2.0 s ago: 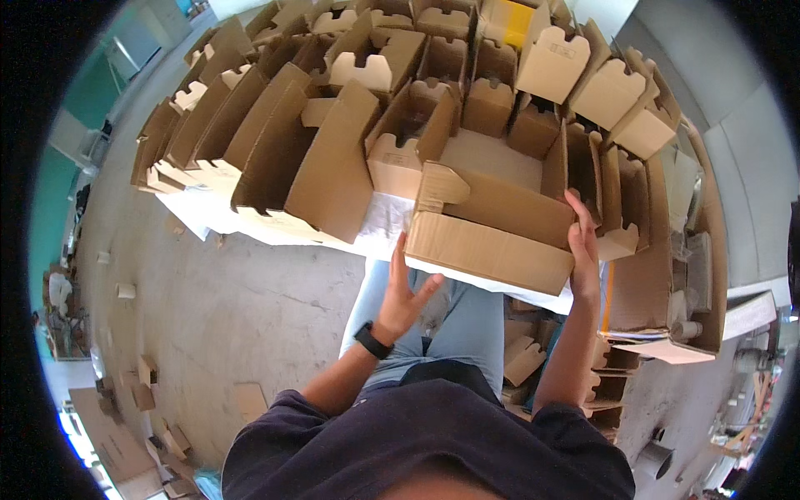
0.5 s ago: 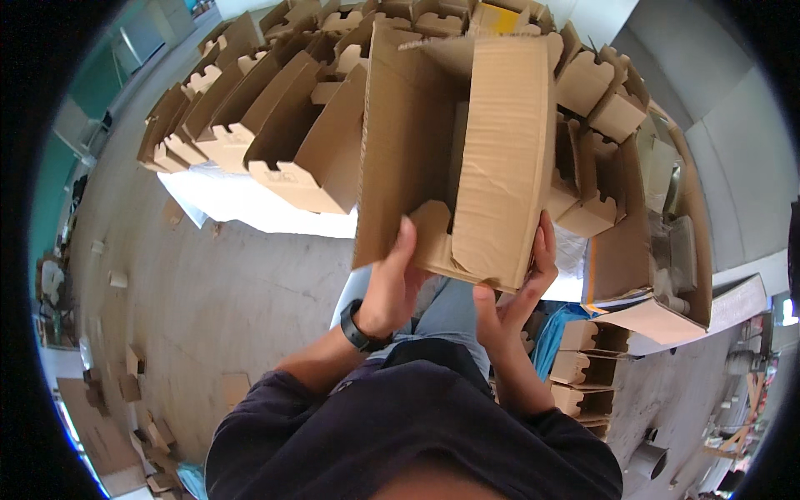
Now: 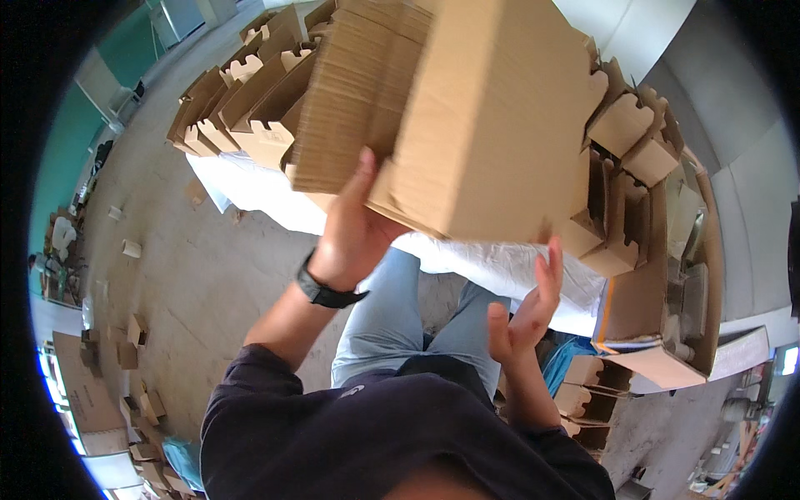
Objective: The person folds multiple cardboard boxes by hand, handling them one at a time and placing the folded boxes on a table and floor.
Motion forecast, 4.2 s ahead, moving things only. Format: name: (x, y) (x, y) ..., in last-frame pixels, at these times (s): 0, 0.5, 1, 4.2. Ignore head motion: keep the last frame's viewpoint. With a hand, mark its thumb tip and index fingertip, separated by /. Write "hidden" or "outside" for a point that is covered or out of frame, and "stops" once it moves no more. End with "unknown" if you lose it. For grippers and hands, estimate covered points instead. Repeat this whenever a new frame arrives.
large brown cardboard box: (444, 119) (242, 18) (274, 18) hidden
left hand: (363, 154)/(403, 151) (217, 28)/(227, 25) (251, 9)/(248, 8) (473, 232)/(485, 209)
right hand: (490, 302)/(535, 258) (511, 232)/(514, 224) (508, 256)/(512, 242) (451, 443)/(456, 444)

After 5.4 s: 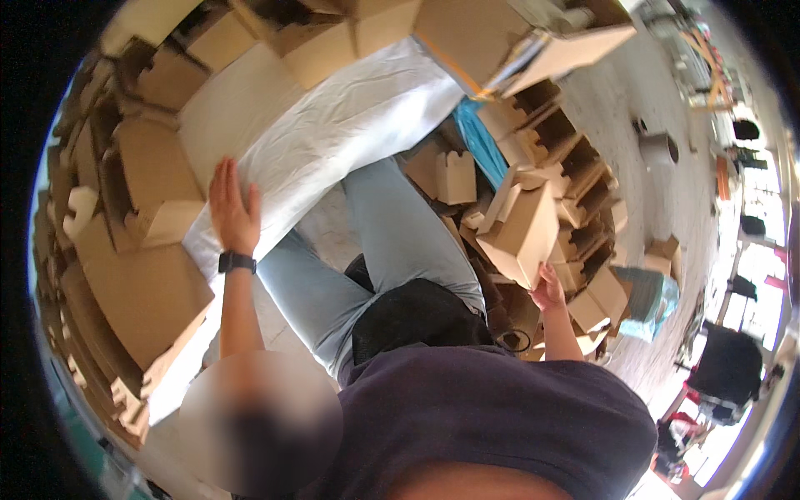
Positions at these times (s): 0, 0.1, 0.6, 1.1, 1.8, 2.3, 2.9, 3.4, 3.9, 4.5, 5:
small brown cardboard box: (520, 229) (511, 208) (227, 210) (221, 229) (219, 225) (217, 224) (204, 216) (213, 215) (232, 219) (278, 214) (280, 216)
left hand: (253, 182)/(234, 157) (255, 183)/(235, 157) (227, 275)/(211, 239) (274, 253)/(207, 243) (250, 264)/(201, 248) (236, 267)/(211, 249) (265, 275)/(258, 246) (280, 277)/(274, 250) (253, 280)/(261, 247) (266, 260)/(275, 234) (269, 254)/(277, 237)
right hand: (541, 265)/(533, 253) (543, 250)/(532, 228) (308, 182)/(294, 164) (291, 251)/(263, 191) (298, 264)/(260, 202) (320, 228)/(297, 193) (321, 216)/(317, 197) (332, 246)/(336, 182) (359, 287)/(342, 225) (380, 214)/(382, 182) (396, 209)/(388, 172)

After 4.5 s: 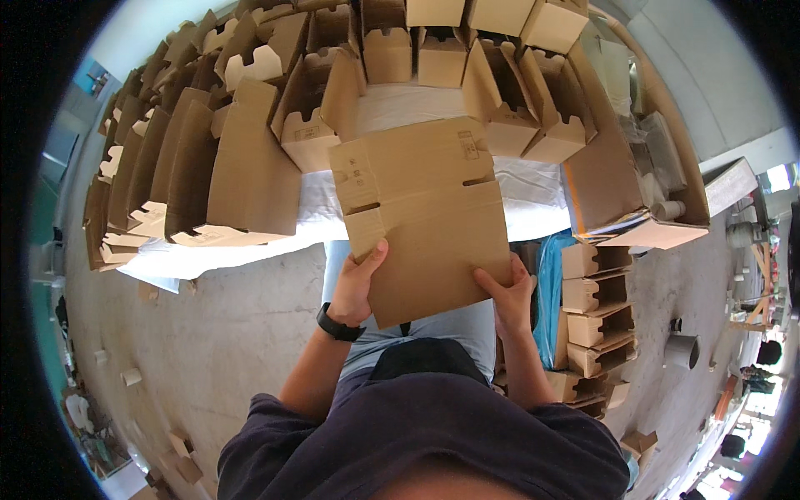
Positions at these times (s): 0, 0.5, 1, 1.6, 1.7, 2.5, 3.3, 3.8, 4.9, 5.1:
small brown cardboard box: (422, 219) (428, 220) (405, 180) (198, 165) (200, 167) (198, 155) (181, 161) stops
small brown cardboard box: hidden hidden hidden hidden hidden hidden hidden (475, 383) (516, 345) (545, 311)
left hand: (379, 243)/(391, 232) (382, 241)/(389, 235) (352, 265)/(358, 240) (149, 237)/(147, 227) (148, 234)/(145, 227) (131, 230)/(133, 221) (388, 236)/(368, 195) (380, 246)/(361, 194) (384, 244)/(363, 194) (388, 247)/(365, 199)
right hand: (475, 272)/(487, 253) (487, 276)/(496, 248) (467, 251)/(475, 218) (234, 220)/(241, 184) (238, 223)/(243, 187) (245, 237)/(245, 191) (504, 369)/(503, 372) (465, 381)/(473, 377) (538, 352)/(539, 349) (558, 343)/(561, 340)

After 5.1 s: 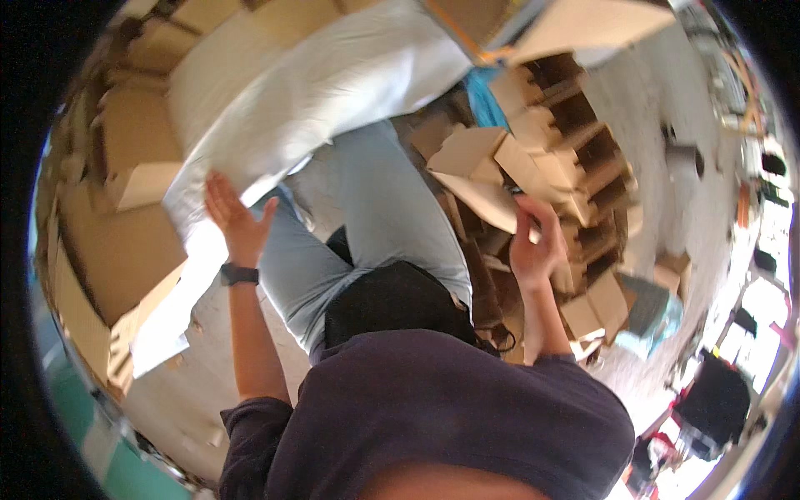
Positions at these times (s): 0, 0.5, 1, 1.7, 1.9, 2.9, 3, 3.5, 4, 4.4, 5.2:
small brown cardboard box: (485, 175) (262, 160) (214, 165) (209, 165) (210, 159) (214, 170) (216, 173) (243, 198) (263, 215) (284, 205) (71, 306)
left hand: (276, 196)/(221, 172) (205, 245)/(207, 216) (247, 222)/(176, 208) (213, 224)/(164, 207) (192, 236)/(163, 207) (201, 236)/(163, 210) (205, 240)/(155, 218) (230, 262)/(135, 226) (209, 249)/(160, 229) (212, 258)/(197, 240) (80, 358)/(85, 393)
right hand: (521, 210)/(521, 206) (302, 234)/(267, 239) (258, 213)/(238, 220) (257, 221)/(242, 214) (257, 218)/(242, 203) (289, 214)/(287, 212) (301, 207)/(296, 203) (347, 205)/(344, 192) (368, 177)/(368, 125) (392, 135)/(419, 76) (357, 138)/(365, 98)

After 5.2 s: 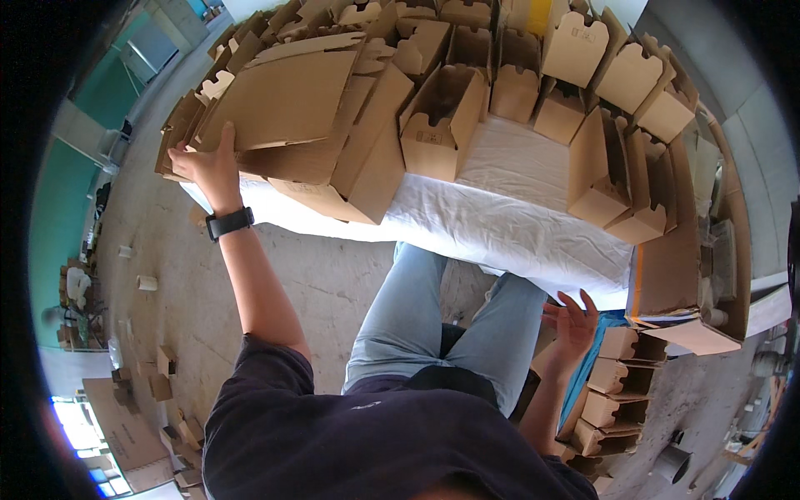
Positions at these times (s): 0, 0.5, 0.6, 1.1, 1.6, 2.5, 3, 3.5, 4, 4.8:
small brown cardboard box: (278, 97) (299, 95) (300, 95) (286, 85) (293, 95) stops
small brown cardboard box: (558, 353) (558, 353) (558, 353) (558, 353) (558, 353) (560, 355) (572, 340) (576, 331) (508, 246) (521, 225)
left hand: (223, 121)/(182, 132) (319, 109)/(311, 84) (316, 105)/(307, 81) (269, 109)/(267, 81) (268, 96)/(264, 76) (451, 279)/(474, 264) (462, 296)/(482, 288) (458, 295)/(468, 262) (470, 266)/(439, 191) (469, 244)/(447, 206)
right hand: (567, 308)/(584, 292) (547, 306)/(555, 290) (550, 308)/(558, 293) (546, 349)/(545, 342) (476, 422)/(475, 420) (546, 351)/(558, 338) (543, 364)/(546, 363) (610, 383)/(619, 367) (555, 275)/(549, 260) (559, 260)/(547, 231)

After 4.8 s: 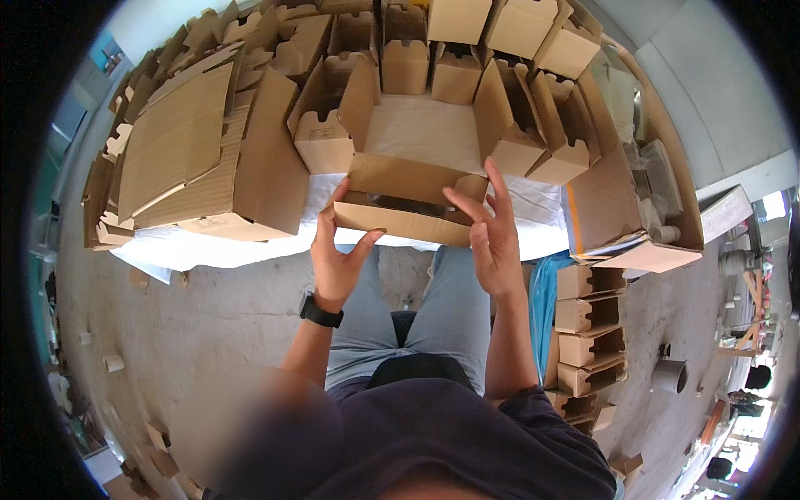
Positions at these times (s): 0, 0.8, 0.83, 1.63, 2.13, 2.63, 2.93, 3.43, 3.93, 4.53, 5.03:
small brown cardboard box: (410, 200) (419, 195) (420, 195) (425, 202) (421, 208) (415, 209) (409, 208) (409, 212) (397, 217) (412, 212) (416, 258)
left hand: (384, 230)/(350, 199) (377, 232)/(354, 201) (377, 232)/(354, 202) (341, 213)/(348, 196) (364, 199)/(375, 169) (356, 170)/(340, 169) (373, 185)/(361, 172) (399, 228)/(356, 168) (362, 194)/(351, 159) (344, 205)/(358, 171) (327, 250)/(373, 236)
right hand: (477, 221)/(459, 195) (496, 220)/(478, 211) (497, 220)/(480, 212) (502, 222)/(502, 210) (500, 229)/(497, 220) (498, 232)/(495, 223) (498, 231)/(496, 221) (499, 230)/(496, 222) (506, 231)/(499, 222) (461, 268)/(499, 209) (459, 257)/(503, 213)

